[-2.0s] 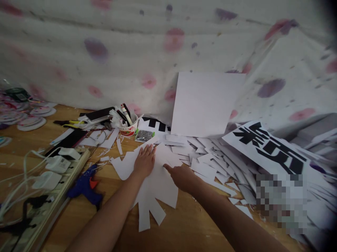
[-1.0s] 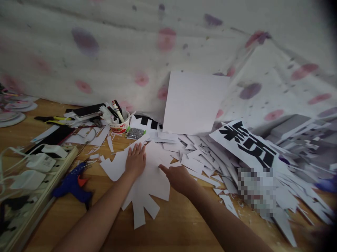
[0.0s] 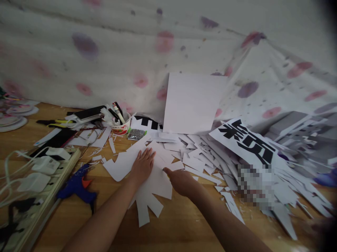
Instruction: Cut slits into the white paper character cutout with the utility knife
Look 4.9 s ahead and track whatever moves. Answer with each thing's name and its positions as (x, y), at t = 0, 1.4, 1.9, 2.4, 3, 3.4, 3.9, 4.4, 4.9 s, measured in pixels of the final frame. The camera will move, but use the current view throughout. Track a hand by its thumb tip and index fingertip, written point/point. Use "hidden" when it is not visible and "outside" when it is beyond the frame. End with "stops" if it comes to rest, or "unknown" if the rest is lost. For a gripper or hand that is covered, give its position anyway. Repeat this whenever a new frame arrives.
white paper character cutout: hidden (144, 173) (145, 169) (146, 165) (141, 167) stops
yellow and black utility knife: hidden (183, 221) (187, 233) (188, 217) (189, 201) (189, 192) (191, 202) (193, 211) (194, 216)
right hand: (174, 179)/(165, 169) (171, 193)/(167, 177) (173, 197)/(169, 178) (175, 165)/(167, 158) (173, 166)/(166, 158) (175, 172)/(168, 161) (175, 177)/(170, 165) (177, 183)/(172, 170) (179, 187)/(172, 172)

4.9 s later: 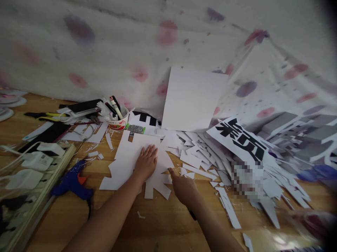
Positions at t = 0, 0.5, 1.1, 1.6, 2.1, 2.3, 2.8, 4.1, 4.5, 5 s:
white paper character cutout: (139, 163) (139, 162) (147, 165) (151, 163) (152, 161) (150, 159) (150, 159) hidden (150, 159) (149, 159)
yellow and black utility knife: (191, 211) (196, 212) (190, 170) (186, 177) (176, 190) (173, 191) (167, 194) (167, 194) (167, 194) (166, 191)
left hand: (156, 157)/(158, 149) (157, 158)/(158, 149) (129, 151)/(121, 145) (137, 130)/(135, 124) (154, 157)/(157, 148) (156, 173)/(156, 158) (159, 179)/(156, 158) unknown
right hand: (177, 183)/(170, 168) (178, 180)/(172, 170) (191, 172)/(190, 162) (179, 170)/(180, 167) (170, 181)/(168, 176) (173, 193)/(167, 184) (170, 196)/(161, 185) (172, 196)/(162, 185) (173, 197)/(162, 185) (178, 196)/(160, 181)

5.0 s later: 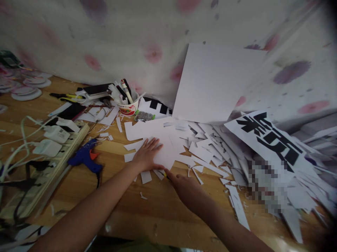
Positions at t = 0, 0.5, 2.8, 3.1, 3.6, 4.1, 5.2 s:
yellow and black utility knife: (170, 178) (169, 179) (166, 177) (167, 179) (172, 182) (183, 185) (254, 208)
right hand: (181, 185)/(165, 168) (182, 185)/(166, 168) (178, 185)/(165, 168) (184, 187)/(165, 169) (190, 192)/(170, 175) (190, 188)/(179, 174) (182, 146)/(182, 148)

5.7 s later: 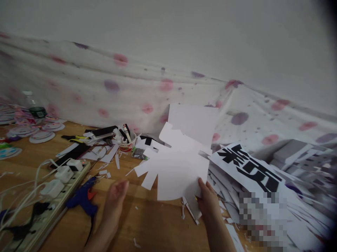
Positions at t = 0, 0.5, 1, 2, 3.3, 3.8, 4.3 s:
white paper character cutout: (175, 165) (169, 164) (169, 162) (161, 176) (142, 186) (147, 198) (150, 199)
yellow and black utility knife: (217, 225) (217, 225) (217, 225) (217, 225) (205, 211) (192, 204) (181, 195)
left hand: (129, 182)/(126, 181) (152, 192)/(148, 195) (152, 187)/(147, 191) (126, 175)/(126, 174) (116, 181)/(112, 179) (120, 185)/(118, 185) (124, 190)/(122, 186)
right hand: (197, 178)/(197, 178) (190, 177)/(188, 178) (190, 178)/(190, 179) (186, 180)/(187, 181) (204, 217)/(210, 218) (187, 199)/(187, 197) (179, 197)/(180, 192)

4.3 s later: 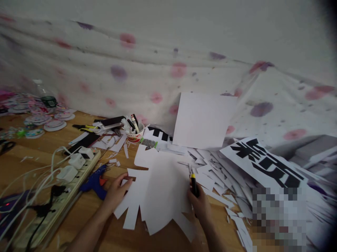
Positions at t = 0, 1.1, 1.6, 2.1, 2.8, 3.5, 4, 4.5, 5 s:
white paper character cutout: (160, 189) (160, 201) (164, 202) (161, 173) (154, 180) (156, 176) (151, 179) stops
yellow and black utility knife: (194, 188) (204, 187) (209, 191) (226, 204) (204, 205) (193, 193) (182, 192) stops
left hand: (134, 179)/(131, 175) (154, 153)/(153, 153) (154, 156)/(149, 160) (138, 149)/(135, 155) (135, 161)/(131, 164) (140, 179)/(135, 168) (170, 195)/(166, 177) stops
right hand: (189, 189)/(189, 183) (194, 189)/(193, 183) (201, 191)/(201, 186) (217, 202)/(218, 208) (202, 210)/(200, 196) (191, 198)/(190, 183) (186, 203)/(181, 185) (186, 202)/(182, 187) (187, 205)/(180, 184)

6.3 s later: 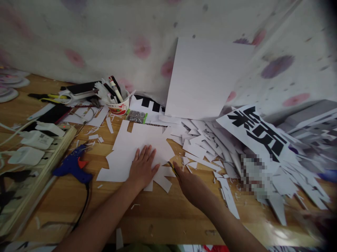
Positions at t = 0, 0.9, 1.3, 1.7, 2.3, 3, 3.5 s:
yellow and black utility knife: (174, 170) (172, 161) (174, 167) (172, 166) (173, 167) (188, 176) (176, 162)
right hand: (183, 179)/(174, 162) (173, 164)/(171, 151) (176, 168)/(172, 156) (174, 169)/(171, 156) (176, 170)/(171, 157) (181, 168)/(177, 154) (171, 154)/(175, 143)

